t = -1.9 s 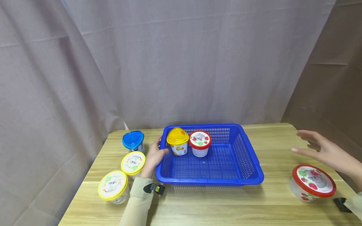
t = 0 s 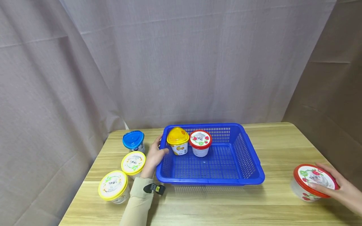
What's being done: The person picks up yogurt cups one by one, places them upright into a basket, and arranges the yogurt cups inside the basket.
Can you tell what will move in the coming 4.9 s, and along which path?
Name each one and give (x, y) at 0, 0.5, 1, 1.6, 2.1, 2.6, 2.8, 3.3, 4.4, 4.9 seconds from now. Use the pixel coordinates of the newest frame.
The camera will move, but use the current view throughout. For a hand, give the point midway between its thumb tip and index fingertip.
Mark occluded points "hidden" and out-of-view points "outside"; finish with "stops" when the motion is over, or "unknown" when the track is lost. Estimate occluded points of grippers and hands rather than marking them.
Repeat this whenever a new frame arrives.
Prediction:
red-lidded strawberry yogurt cup: (313, 184) (313, 185) (314, 185) (314, 184) (314, 184) (315, 182) (315, 179) (316, 169) (309, 148) (291, 137)
right hand: (318, 170) (322, 175) (322, 178) (323, 178) (324, 179) (326, 178) (327, 175) (326, 164) (318, 143) (300, 133)

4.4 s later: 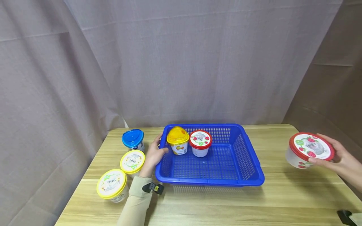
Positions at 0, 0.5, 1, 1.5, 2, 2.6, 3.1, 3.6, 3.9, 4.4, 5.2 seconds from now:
red-lidded strawberry yogurt cup: (309, 150) (291, 139) (278, 133) (272, 129) (261, 128) (246, 127) (237, 129) (233, 131) (232, 133) (229, 136) (227, 137)
right hand: (319, 146) (301, 135) (288, 128) (282, 125) (271, 123) (256, 123) (246, 124) (242, 126) (241, 127) (237, 129) (234, 132)

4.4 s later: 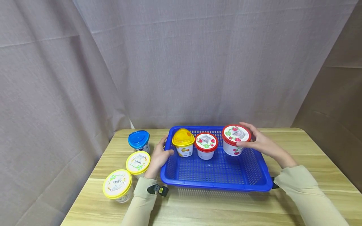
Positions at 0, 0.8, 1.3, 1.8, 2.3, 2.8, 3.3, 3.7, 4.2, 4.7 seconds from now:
right hand: (244, 133) (241, 135) (241, 136) (240, 136) (239, 138) (237, 139) stops

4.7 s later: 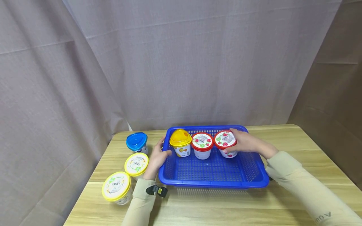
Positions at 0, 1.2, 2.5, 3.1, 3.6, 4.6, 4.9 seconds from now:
right hand: (232, 140) (232, 141) (231, 141) (233, 140) (243, 139) (252, 140) (252, 140)

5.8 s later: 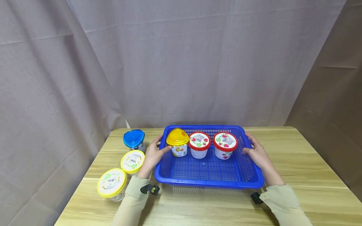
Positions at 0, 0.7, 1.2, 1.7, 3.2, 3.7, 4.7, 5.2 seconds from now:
left hand: (173, 140) (170, 139) (159, 140) (144, 138) (126, 140) (111, 153) (116, 173) (118, 175)

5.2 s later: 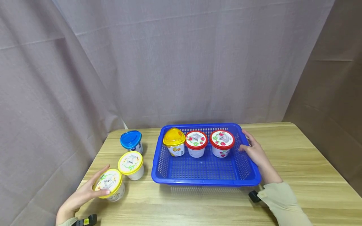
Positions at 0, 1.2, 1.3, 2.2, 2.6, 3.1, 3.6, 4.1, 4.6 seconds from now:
round yellow-lidded yogurt cup: (110, 185) (107, 184) (107, 183) (94, 162) (92, 154) (102, 145) (114, 141) (132, 140) (146, 142)
left hand: (116, 177) (111, 180) (111, 179) (96, 158) (93, 151) (104, 141) (117, 137) (137, 136) (151, 137)

